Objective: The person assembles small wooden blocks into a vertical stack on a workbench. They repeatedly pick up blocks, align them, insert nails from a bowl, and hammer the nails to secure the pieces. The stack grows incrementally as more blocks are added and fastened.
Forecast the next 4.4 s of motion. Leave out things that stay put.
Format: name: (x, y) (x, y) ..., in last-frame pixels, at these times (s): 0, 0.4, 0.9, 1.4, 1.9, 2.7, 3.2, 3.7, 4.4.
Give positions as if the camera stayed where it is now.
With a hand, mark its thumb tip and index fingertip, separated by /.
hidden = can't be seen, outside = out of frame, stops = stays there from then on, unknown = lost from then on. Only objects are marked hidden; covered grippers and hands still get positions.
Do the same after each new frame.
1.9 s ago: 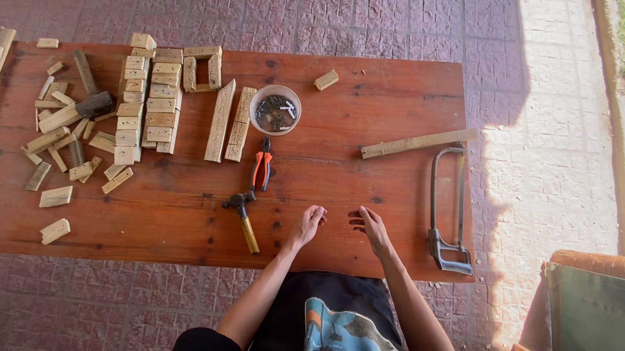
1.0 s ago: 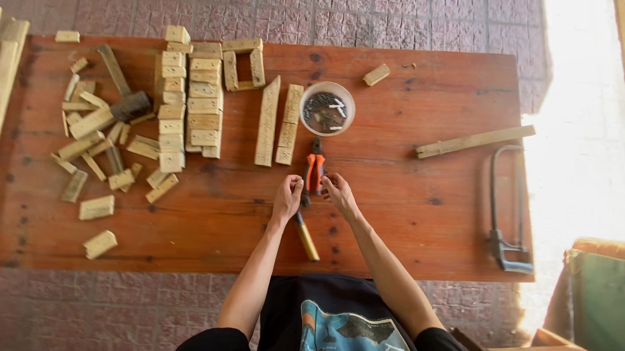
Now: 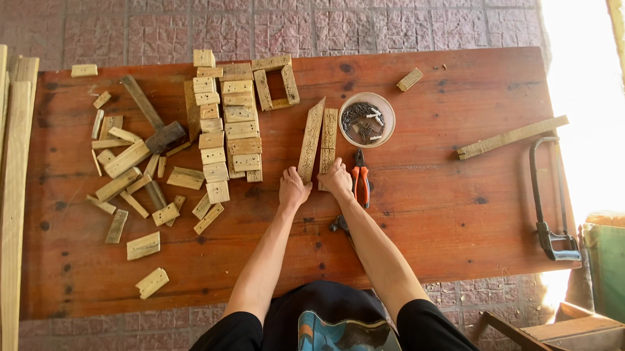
wooden slat with pointed end: (311, 141) (309, 158) (292, 182) (282, 191) (291, 229) (294, 224) stops
square-ended wooden slat with crosswise cut: (329, 146) (330, 159) (343, 180) (324, 206) (311, 215) (320, 216) (316, 216) stops
left hand: (311, 185)/(295, 171) (308, 202)/(292, 189) (272, 192)/(251, 184) (255, 168)/(253, 159) (279, 184)/(286, 183) (290, 187)/(280, 173) (300, 222)/(281, 206) stops
right hand: (318, 175)/(335, 165) (319, 179)/(334, 171) (341, 206)/(353, 190) (320, 231)/(332, 213) (306, 240)/(319, 224) (314, 239)/(327, 225) (309, 240)/(323, 226) (307, 241)/(321, 226) (307, 237)/(322, 221)

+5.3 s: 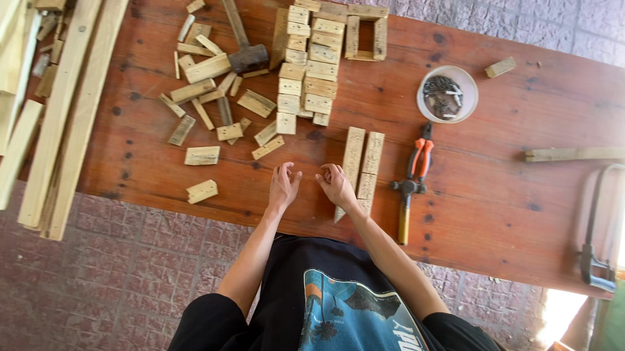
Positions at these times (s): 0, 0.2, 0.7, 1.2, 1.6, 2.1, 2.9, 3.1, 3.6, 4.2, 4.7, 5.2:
narrow wooden block with holes: (268, 147) (268, 147) (268, 146) (261, 152) (250, 153) (262, 152) stops
wide wooden block with dark grain: (256, 103) (256, 103) (256, 103) (256, 103) (256, 103) (255, 101) (280, 149) (310, 163) (364, 150) (370, 138) (372, 138) (366, 137)
left hand: (300, 175)/(292, 166) (268, 166)/(258, 156) (259, 159)/(251, 149) (251, 159)/(243, 149) (238, 152)/(235, 146) (226, 140)/(229, 139) (275, 153)/(271, 123) (304, 174)/(305, 147) (359, 160)/(356, 137) (363, 148)/(361, 126) (376, 142)/(367, 122) (418, 126)/(412, 124)
right hand: (317, 178)/(322, 169) (291, 165)/(299, 154) (271, 151)/(281, 139) (268, 159)/(275, 151) (249, 131)/(253, 121) (258, 120)/(259, 97) (288, 162)/(291, 147) (315, 177)/(318, 162) (370, 161)/(377, 142) (379, 147)/(386, 126) (389, 150)/(395, 130) (438, 120)/(440, 117)

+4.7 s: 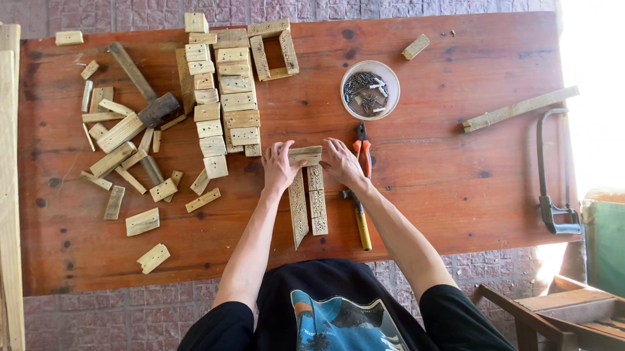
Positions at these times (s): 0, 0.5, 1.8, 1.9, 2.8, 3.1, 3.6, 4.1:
small metal nail: hidden hidden hidden hidden hidden hidden (340, 146) (324, 189)
left hand: (307, 161)/(293, 143) (344, 134)/(338, 132) (346, 116)/(342, 121) (346, 116)/(342, 122) (344, 119)/(340, 123) (340, 119)/(338, 123) (337, 150)/(335, 146) (326, 194)/(325, 191)
right hand: (322, 165)/(322, 144) (362, 122)/(364, 117) (364, 94)/(364, 90) (364, 96)/(363, 92) (359, 94)/(362, 93) (363, 96)/(367, 92) (345, 152)/(347, 145) (324, 192)/(331, 190)

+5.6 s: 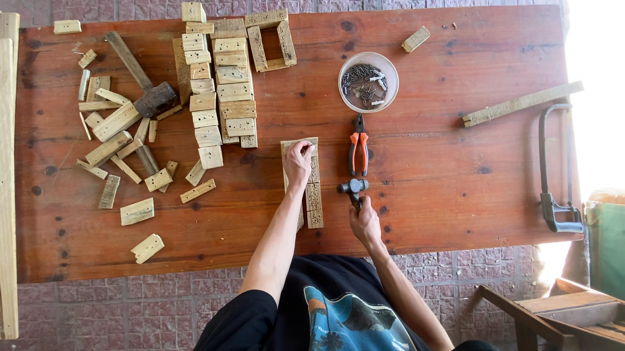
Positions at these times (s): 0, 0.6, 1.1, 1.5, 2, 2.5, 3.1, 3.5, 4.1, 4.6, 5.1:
ball-peen hammer with yellow handle: (357, 205) (350, 182) (345, 180) (335, 168) stops
right hand: (352, 208)/(359, 203) (347, 170)/(345, 179) (341, 167)/(339, 174) (330, 150)/(329, 159) (324, 150)/(325, 160) (323, 150)/(326, 161) (324, 149)/(326, 161) stops

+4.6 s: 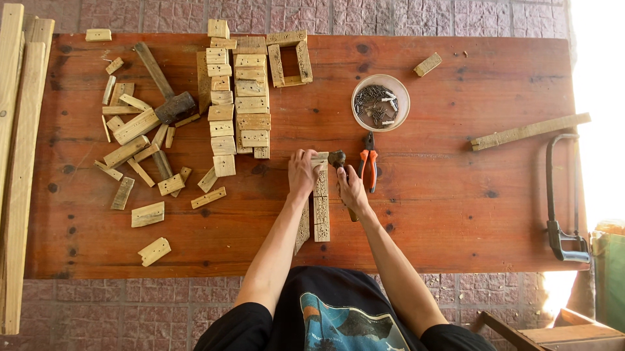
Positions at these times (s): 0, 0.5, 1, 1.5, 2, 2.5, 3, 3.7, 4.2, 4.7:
ball-peen hammer with yellow handle: (345, 184) (342, 179) (339, 179) (340, 183) (339, 181) (338, 184) (343, 188) (349, 201) stops
left hand: (321, 168)/(317, 157) (324, 171)/(317, 151) (323, 170)/(317, 152) (324, 171)/(318, 154) (322, 171)/(317, 155) (322, 175)/(317, 156) (322, 172)/(317, 155) (323, 173)/(316, 152) (331, 173)/(329, 159) (344, 168)/(346, 162)
right hand: (341, 166)/(338, 177) (339, 164)/(336, 175) (335, 164)/(333, 172) (338, 170)/(334, 173) (336, 166)/(333, 172) (333, 170)/(333, 177) (340, 175)/(339, 181) (340, 201)/(347, 193) (344, 204)/(353, 195) (350, 192)/(355, 188)

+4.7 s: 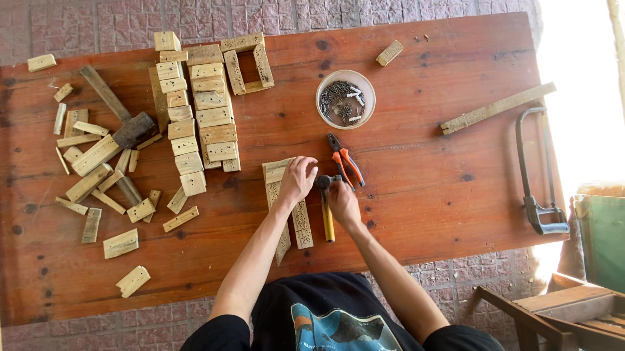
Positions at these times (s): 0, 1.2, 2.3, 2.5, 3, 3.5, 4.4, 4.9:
ball-peen hammer with yellow handle: (327, 207) (327, 205) (327, 205) (327, 205) (327, 205) (327, 205) (329, 201) (307, 193)
small metal nail: hidden hidden (352, 98) (334, 130) (294, 188) (285, 201) (282, 188) (267, 170)
left hand: (316, 170)/(317, 163) (327, 146)/(328, 143) (324, 150)/(325, 147) (322, 155)/(322, 150) (294, 189)/(292, 187) (283, 202)/(282, 200) (284, 192)/(284, 190) (268, 175)/(269, 172)
right hand: (326, 193)/(331, 188) (357, 110)/(356, 111) (350, 110)/(350, 107) (334, 139)/(333, 130) (294, 195)/(298, 184) (287, 203)/(291, 198) (322, 199)/(328, 188) (295, 179)/(301, 179)

